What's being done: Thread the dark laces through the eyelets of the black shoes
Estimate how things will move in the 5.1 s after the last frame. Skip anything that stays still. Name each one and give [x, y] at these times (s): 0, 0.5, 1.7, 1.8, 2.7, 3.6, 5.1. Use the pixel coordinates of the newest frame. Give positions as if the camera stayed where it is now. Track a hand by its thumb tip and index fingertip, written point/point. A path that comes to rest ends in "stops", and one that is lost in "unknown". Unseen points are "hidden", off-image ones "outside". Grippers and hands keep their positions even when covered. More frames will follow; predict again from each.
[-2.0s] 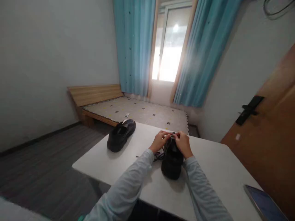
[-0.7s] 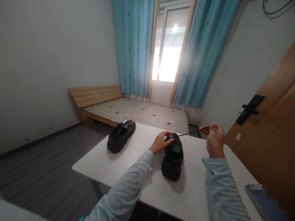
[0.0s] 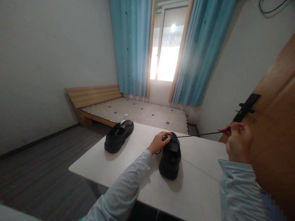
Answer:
dark shoelace: [193, 136] [183, 139] [175, 134] [175, 134] [174, 134] [180, 141] [195, 141]
left hand: [170, 139]/[172, 135] [167, 128]/[171, 127] [178, 138]/[179, 138] [178, 139]/[179, 139] [179, 142]/[179, 141] [170, 133]/[169, 129] [152, 123]/[153, 121]
right hand: [231, 122]/[234, 125] [198, 122]/[198, 123] [184, 142]/[184, 139] [184, 142]/[184, 139] [182, 140]/[179, 142] [190, 138]/[192, 140] unknown

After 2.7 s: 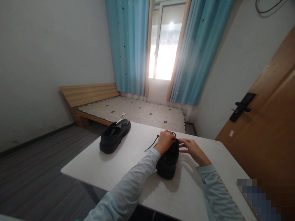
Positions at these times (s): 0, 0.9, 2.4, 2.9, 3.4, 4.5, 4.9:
dark shoelace: [171, 134] [177, 140] [192, 141] [191, 137] [187, 140] [170, 129] [167, 135]
left hand: [176, 141]/[177, 141] [167, 133]/[167, 129] [149, 122]/[150, 120] [156, 122]/[156, 119] [158, 122]/[158, 120] [159, 124]/[159, 122] [152, 119]/[149, 117]
right hand: [179, 140]/[177, 141] [187, 137]/[189, 139] unknown

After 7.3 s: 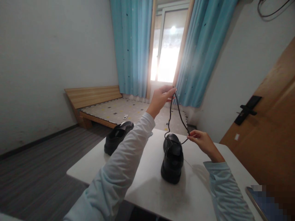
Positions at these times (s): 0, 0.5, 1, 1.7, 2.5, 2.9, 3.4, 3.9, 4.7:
dark shoelace: [179, 112] [187, 110] [190, 111] [187, 113] [167, 137] [161, 142] [164, 141] [168, 139] [167, 140]
left hand: [176, 89]/[176, 89] [188, 78]/[188, 78] [197, 76]/[196, 77] [193, 77]/[193, 77] [165, 115]/[164, 115] [167, 130]/[168, 129] [165, 138]/[168, 139] [169, 141]/[170, 139] [166, 141]/[169, 138]
right hand: [187, 136]/[189, 138] [186, 132]/[189, 133] [180, 144]/[180, 133] [179, 147]/[179, 136] [184, 135]/[183, 135] [173, 139]/[173, 141] stops

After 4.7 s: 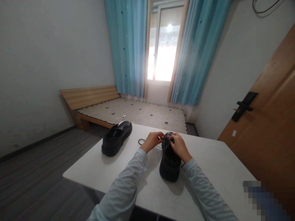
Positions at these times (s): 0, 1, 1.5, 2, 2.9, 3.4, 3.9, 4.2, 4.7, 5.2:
dark shoelace: [164, 139] [166, 137] [172, 138] [177, 137] [183, 137] [185, 136] [189, 141] [191, 144] [187, 134] [185, 136]
left hand: [163, 141]/[165, 138] [159, 131]/[160, 128] [164, 138]/[163, 135] [165, 134]/[165, 135] [166, 138]/[166, 138] [173, 144]/[172, 137] [176, 146]/[176, 143] [176, 146]/[179, 141] [176, 148]/[179, 143] [176, 147]/[177, 144]
right hand: [170, 141]/[169, 141] [179, 136]/[179, 137] [186, 133]/[189, 135] [200, 129]/[201, 130] [223, 126]/[225, 127] [227, 127]/[231, 126] [220, 141]/[218, 137] [219, 153]/[215, 152] [202, 135]/[202, 134] [183, 142]/[185, 144]

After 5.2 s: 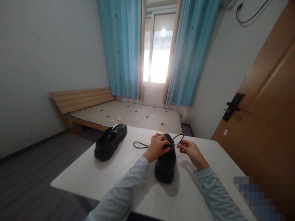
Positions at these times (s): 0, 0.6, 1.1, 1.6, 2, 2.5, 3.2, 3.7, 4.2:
dark shoelace: [178, 137] [177, 136] [176, 137] [173, 139] [165, 138] [162, 136] [159, 138] [160, 140] [161, 142]
left hand: [170, 149]/[171, 145] [170, 149]/[170, 144] [168, 145]/[169, 144] [165, 137]/[165, 138] [157, 129]/[158, 132] [152, 125]/[152, 128] [148, 124]/[148, 127] [161, 139]/[160, 140] [162, 145]/[161, 144]
right hand: [177, 143]/[179, 145] [173, 146]/[174, 145] [176, 144]/[176, 141] [177, 142]/[177, 142] [173, 145]/[175, 145] [171, 144]/[172, 142] [172, 147]/[167, 146] [170, 147]/[165, 145] [166, 147]/[163, 145]

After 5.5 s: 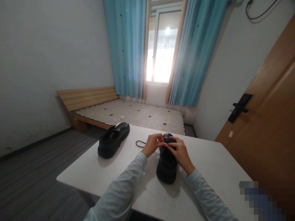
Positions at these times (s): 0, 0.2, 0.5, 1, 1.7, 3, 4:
dark shoelace: [166, 142] [166, 142] [166, 143] [170, 145] [163, 141] [159, 141] [173, 142]
left hand: [169, 143]/[163, 143] [169, 142]/[164, 143] [164, 135]/[163, 137] [168, 142]/[165, 141] [150, 144]/[152, 142] [151, 136]/[152, 136] [176, 138]/[178, 135]
right hand: [166, 144]/[166, 146] [168, 145]/[166, 145] [172, 146]/[171, 147] [180, 145]/[179, 147] [183, 152]/[184, 155] [182, 143]/[179, 141] [178, 138]/[176, 137]

